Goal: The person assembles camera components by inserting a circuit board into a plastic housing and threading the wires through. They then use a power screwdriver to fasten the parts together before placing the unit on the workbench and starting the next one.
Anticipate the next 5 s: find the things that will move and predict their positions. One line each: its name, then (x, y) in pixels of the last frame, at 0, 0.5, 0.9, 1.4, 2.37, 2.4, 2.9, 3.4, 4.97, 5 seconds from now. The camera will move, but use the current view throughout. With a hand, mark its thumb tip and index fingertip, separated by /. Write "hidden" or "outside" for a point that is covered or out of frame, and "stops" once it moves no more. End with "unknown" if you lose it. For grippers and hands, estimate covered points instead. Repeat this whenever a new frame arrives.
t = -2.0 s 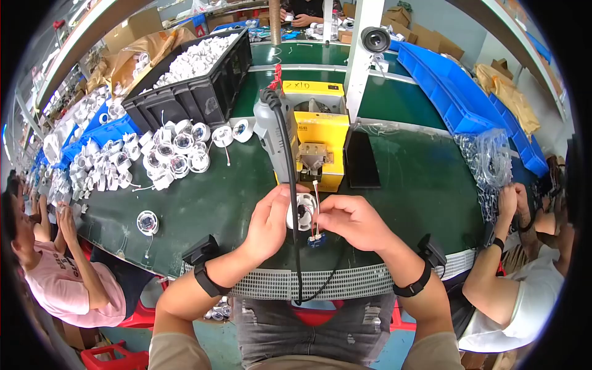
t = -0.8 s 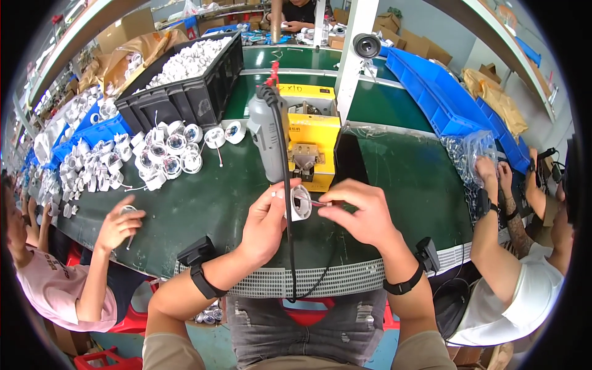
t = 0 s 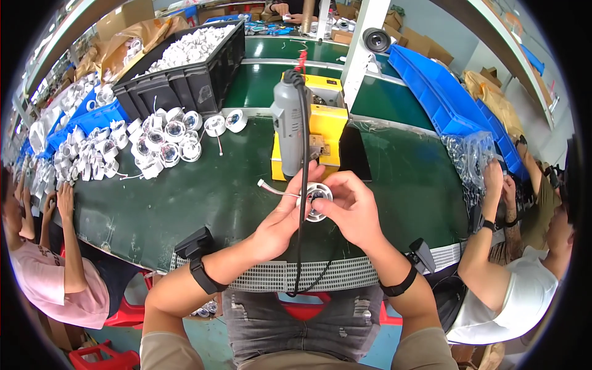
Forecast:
gray power screwdriver: (290, 125) (303, 126) (372, 100) (366, 94) (358, 133) (356, 133) (341, 138) (340, 126) (284, 123) (284, 123)
white camera housing with wired board: (315, 202) (303, 216) (301, 206) (300, 204) (297, 199) (297, 199) (296, 200) hidden (196, 170) (196, 170)
left hand: (307, 201)/(312, 164) (313, 207)/(317, 201) (309, 201)/(313, 195) (308, 200)/(312, 193) (303, 193)/(307, 190) (303, 194)/(307, 190) (301, 192)/(305, 189) (237, 175)/(249, 167) (277, 201)/(275, 200) (282, 205)/(278, 203)
right hand: (315, 203)/(327, 181) (294, 171)/(315, 134) (331, 112)/(359, 83) (330, 101)/(349, 86) (319, 146)/(334, 123) (318, 146)/(334, 123) (305, 159)/(317, 133) (306, 152)/(324, 128) (379, 114)/(388, 112) (397, 111)/(403, 111)

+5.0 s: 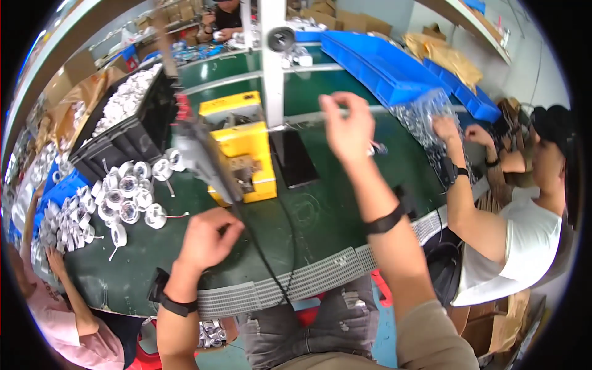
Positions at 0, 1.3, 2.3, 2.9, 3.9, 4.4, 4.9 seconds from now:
gray power screwdriver: (207, 159) (207, 159) (207, 159) (207, 159) (207, 159) (249, 112) (254, 108)
white camera housing with wired board: (360, 147) (243, 221) (240, 218) (231, 221) (251, 223) stops
left hand: (238, 227)/(235, 226) (246, 240)/(251, 194) (226, 206)/(241, 193) (230, 221)/(236, 197) (262, 220)/(261, 192) (264, 219)/(268, 205) (261, 217)/(268, 205)
right hand: (326, 100)/(334, 98) (269, 216)/(275, 216) (280, 211)/(274, 206) (262, 216)/(255, 207) (262, 201)/(262, 196) (253, 116)/(255, 94) (259, 106)/(261, 92)

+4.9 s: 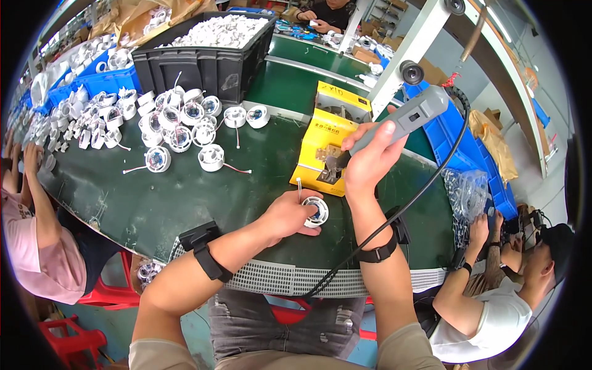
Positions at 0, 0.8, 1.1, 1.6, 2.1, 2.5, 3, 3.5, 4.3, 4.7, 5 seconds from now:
gray power screwdriver: (400, 123) (396, 127) (388, 151) (374, 146) (369, 146) (369, 147) (370, 156) (372, 155) (324, 131) stops
white camera housing with wired board: (314, 211) (308, 205) (307, 204) (309, 203) (313, 204) (314, 204) (310, 202) (307, 203) (187, 181) stops
white camera housing with wired board: hidden hidden hidden hidden hidden (427, 182) (427, 182) (427, 182) (405, 158) (337, 197) (336, 212)
left hand: (316, 209)/(322, 201) (310, 201)/(314, 194) (309, 199)/(314, 193) (310, 198)/(315, 193) (317, 202)/(323, 190) (318, 202)/(326, 191) (313, 198)/(318, 194) (306, 198)/(310, 194) (320, 231)/(308, 224) (324, 221)/(318, 189) (319, 228)/(330, 193)
right hand: (393, 121)/(387, 108) (389, 129)/(379, 114) (384, 156)/(368, 135) (372, 148)/(355, 133) (379, 141)/(354, 131) (380, 144)/(355, 132) (372, 160)/(353, 139) (371, 172)/(348, 140) (407, 162)/(411, 159) (326, 217)/(345, 203) (343, 189)/(333, 190)

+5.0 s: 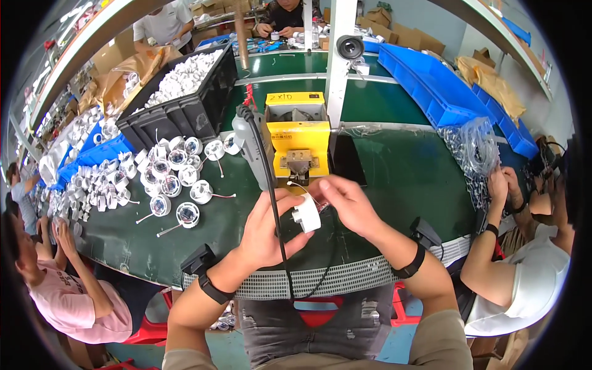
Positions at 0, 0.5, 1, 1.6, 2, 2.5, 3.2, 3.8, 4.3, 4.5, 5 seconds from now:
gray power screwdriver: (254, 148) (254, 148) (254, 148) (254, 148) (254, 148) (254, 148) (254, 148) (254, 148) (254, 148) (254, 148) (330, 111)
white camera housing with wired board: (307, 213) (297, 214) (295, 212) (297, 212) (299, 209) (298, 211) (298, 206) (297, 209) (298, 213) (300, 220) (293, 213)
left hand: (304, 230)/(297, 197) (295, 232)/(292, 205) (278, 196)/(296, 190) (285, 199)/(302, 190) (289, 214)/(301, 189) (283, 212)/(297, 187) (276, 205)/(290, 191) (290, 217)/(299, 178) (306, 213)/(307, 193) (306, 213)/(307, 204) (298, 208)/(302, 199)
right hand: (318, 187)/(312, 190) (310, 218)/(301, 220) (326, 198)/(325, 201) (311, 216)/(324, 216) (317, 200)/(317, 206) (319, 209)/(327, 206) (328, 206)/(329, 191) (310, 217)/(309, 203) (310, 201)/(308, 189) (295, 182)/(313, 141) (317, 116)/(330, 94)

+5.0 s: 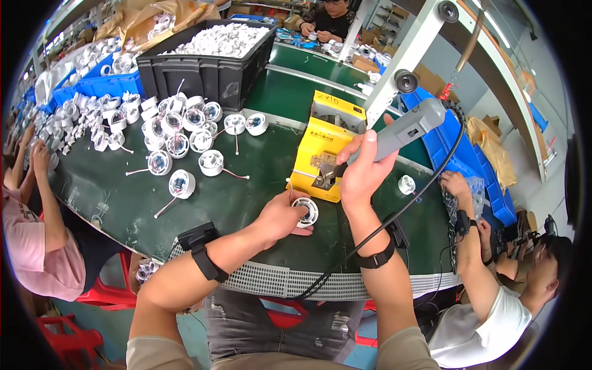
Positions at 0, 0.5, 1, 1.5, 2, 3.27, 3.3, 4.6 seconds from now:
gray power screwdriver: (398, 135) (391, 132) (392, 160) (375, 167) (353, 166) (275, 128) stops
white camera housing with wired board: (304, 212) (306, 212) (305, 210) (305, 210) (296, 211) (190, 161) stops
white camera housing with wired board: (406, 185) (406, 185) (406, 185) (406, 185) (406, 185) (314, 214) (312, 215) (319, 211)
left hand: (306, 208)/(310, 201) (308, 209)/(311, 203) (307, 206)/(310, 201) (307, 207)/(310, 201) (300, 203)/(303, 201) (316, 219)/(311, 203) (313, 216)/(307, 202) (306, 190)/(325, 183)
right hand: (371, 132)/(382, 116) (367, 130)/(373, 119) (365, 159)/(371, 142) (346, 169)/(353, 152) (325, 178)/(329, 156) (320, 226)/(314, 211) (316, 233)/(317, 208) (348, 215)/(352, 206)

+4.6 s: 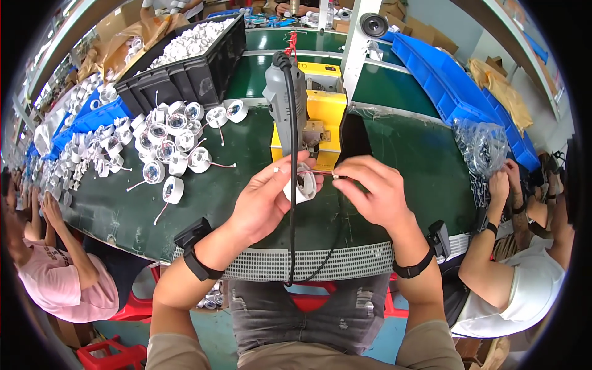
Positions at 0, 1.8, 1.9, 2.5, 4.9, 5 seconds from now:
gray power screwdriver: (286, 106) (367, 73) (365, 73) (359, 78) hidden hidden
left hand: (284, 164)/(307, 153) (308, 186)/(315, 180) (308, 186)/(315, 179) (298, 177)/(305, 171) (250, 157)/(248, 145) (224, 164)/(227, 150)
right hand: (339, 183)/(339, 171) (344, 79)/(352, 62) (342, 79)/(350, 62) (334, 90)/(337, 77) (296, 135)/(305, 115) (294, 138)/(303, 117)

